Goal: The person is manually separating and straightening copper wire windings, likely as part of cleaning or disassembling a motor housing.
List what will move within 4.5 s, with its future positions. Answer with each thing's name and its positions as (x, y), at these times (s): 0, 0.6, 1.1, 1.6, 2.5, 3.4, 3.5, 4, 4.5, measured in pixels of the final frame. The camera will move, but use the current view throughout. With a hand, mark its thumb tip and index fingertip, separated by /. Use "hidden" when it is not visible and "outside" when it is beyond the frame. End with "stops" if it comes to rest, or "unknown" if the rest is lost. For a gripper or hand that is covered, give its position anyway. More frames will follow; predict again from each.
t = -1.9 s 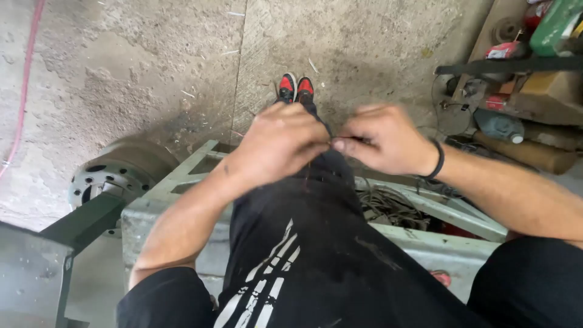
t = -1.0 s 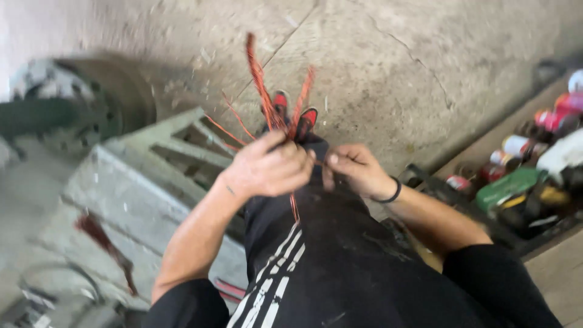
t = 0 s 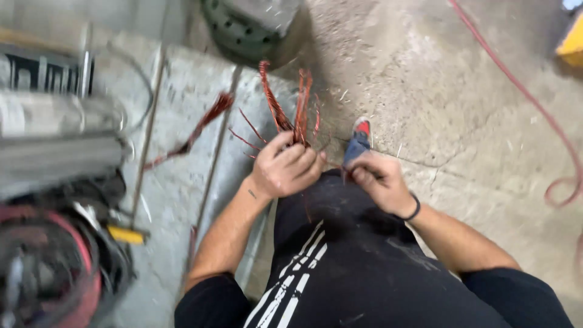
copper wire bundle with splayed twisted branches: (291, 133) (283, 145) (266, 175) (254, 167) (141, 186) (141, 195) stops
long copper wire bundle with brush-like end: (191, 138) (191, 138) (191, 138) (191, 138) (189, 113) (316, 205) (333, 230) (259, 253) (317, 194)
left hand: (323, 153)/(321, 159) (320, 165)/(318, 158) (224, 171)/(239, 152) (239, 147)/(246, 151) (161, 197)/(148, 166) (292, 177)/(312, 188) (331, 217)/(337, 216) (156, 319)/(180, 307) (173, 265)/(172, 257)
right hand: (352, 170)/(344, 171) (358, 165)/(358, 155) (299, 152)/(305, 159) (222, 142)/(221, 134) (203, 125)/(203, 114) (339, 204)/(330, 215) (335, 214)/(337, 215) (331, 225)/(327, 224) (325, 193)/(334, 197)

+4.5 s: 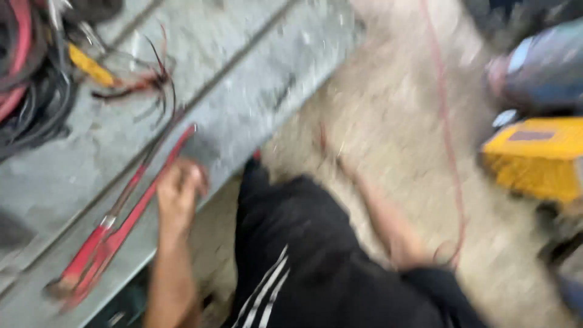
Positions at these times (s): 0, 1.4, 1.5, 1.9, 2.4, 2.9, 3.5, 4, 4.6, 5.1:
long copper wire bundle with brush-like end: (326, 146) (373, 165) (388, 167) (422, 203) (386, 240) (382, 254) (428, 201) (421, 195) (406, 206) (402, 206)
left hand: (194, 170)/(189, 164) (406, 168)/(401, 161) (429, 173)/(419, 168) (486, 221)/(477, 224) (388, 241)/(387, 239) (382, 265)/(379, 264) (431, 216)/(426, 217) (429, 212)/(424, 213) (417, 223)/(412, 223) (419, 228)/(413, 229)
right hand: (330, 149)/(334, 157) (384, 193)/(360, 204) (386, 201)/(360, 204) (386, 223)/(377, 204) (405, 263)/(406, 270) (395, 302)/(389, 298) (452, 235)/(439, 235) (440, 234)/(431, 232) (411, 251)/(417, 254) (409, 252)/(408, 247)

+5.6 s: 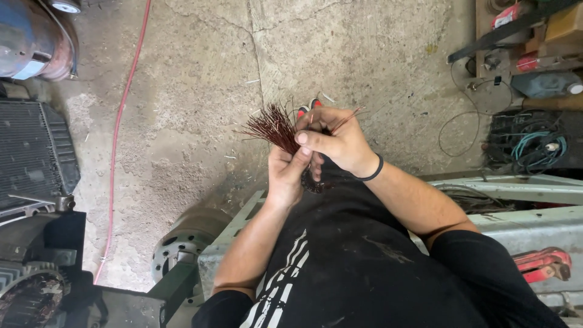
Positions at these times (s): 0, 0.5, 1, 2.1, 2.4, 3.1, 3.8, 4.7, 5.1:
long copper wire bundle with brush-like end: (293, 149) (295, 149) (291, 145) (273, 141) (275, 140) (276, 179) (273, 174) (272, 161) (261, 141)
left hand: (306, 146)/(307, 146) (307, 144)/(310, 145) (294, 141)/(300, 138) (283, 131)/(286, 134) (290, 131)/(290, 132) (305, 174)/(302, 171) (304, 171)/(299, 167) (291, 153)/(286, 150) (275, 132)/(273, 126)
right hand: (298, 141)/(297, 128) (299, 134)/(296, 127) (312, 131)/(309, 129) (328, 133)/(326, 133) (331, 138)/(339, 115) (318, 171)/(314, 159) (341, 166)/(349, 198) (333, 159)/(333, 159) (328, 166)/(322, 176)

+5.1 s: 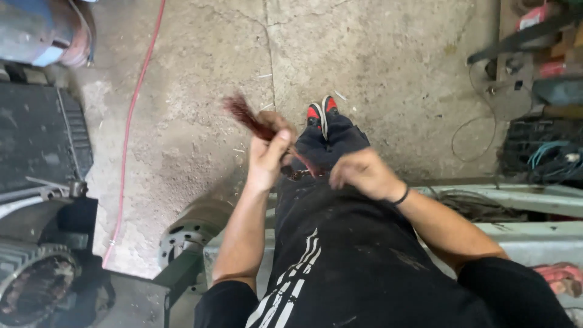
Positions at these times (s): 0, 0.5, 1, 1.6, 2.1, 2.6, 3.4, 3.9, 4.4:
long copper wire bundle with brush-like end: (271, 138) (299, 138) (301, 138) (297, 141) (298, 139) (295, 137) (302, 139) stops
left hand: (286, 130)/(284, 124) (311, 142)/(300, 115) (312, 134)/(312, 132) (310, 137)/(309, 135) (308, 135)/(308, 132) (299, 131)/(303, 127) (311, 133)/(307, 128) (304, 134)/(297, 123) (307, 134)/(299, 126)
right hand: (338, 167)/(330, 176) (311, 132)/(312, 127) (366, 98)/(366, 100) (317, 127)/(321, 128) (327, 127)/(323, 111) (336, 123)/(333, 127) (328, 132)/(326, 128) (314, 130)/(314, 126) (316, 121)/(317, 120)

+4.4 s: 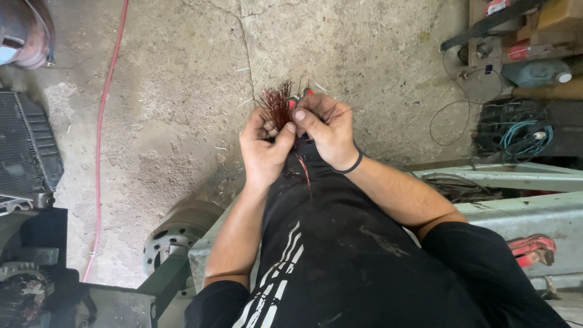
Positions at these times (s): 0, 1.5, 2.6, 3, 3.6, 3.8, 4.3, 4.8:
long copper wire bundle with brush-like end: (284, 132) (280, 132) (284, 133) (279, 131) (276, 131) (268, 130) (270, 134) (272, 135)
left hand: (286, 125)/(277, 118) (284, 122)/(281, 117) (292, 124)/(291, 117) (278, 122)/(278, 119) (278, 117)/(278, 116) (266, 111)/(271, 113) (270, 114)/(277, 123) (269, 120)/(275, 124)
right hand: (294, 111)/(295, 110) (282, 116)/(283, 103) (289, 118)/(291, 113) (292, 110)/(292, 113) (301, 113)/(303, 115) (310, 125)/(304, 127) (284, 127)/(289, 132) (278, 132)/(286, 130)

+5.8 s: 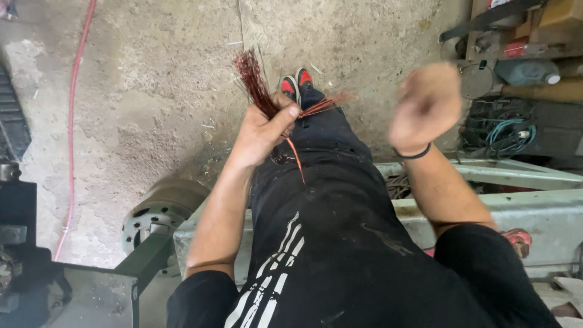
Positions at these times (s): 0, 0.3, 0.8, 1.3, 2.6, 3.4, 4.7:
long copper wire bundle with brush-like end: (276, 118) (294, 126) (280, 156) (268, 155) (257, 145) (256, 122) (287, 125)
left hand: (297, 108)/(295, 119) (322, 122)/(321, 128) (318, 157)/(317, 158) (314, 150)/(311, 153) (296, 136)/(293, 137) (257, 106)/(266, 111) (305, 119)/(304, 112)
right hand: (420, 80)/(411, 87) (330, 122)/(331, 123) (329, 157)/(324, 159) (332, 157)/(328, 155) (332, 138)/(333, 156) (317, 139)/(317, 152) (311, 103)/(316, 110)

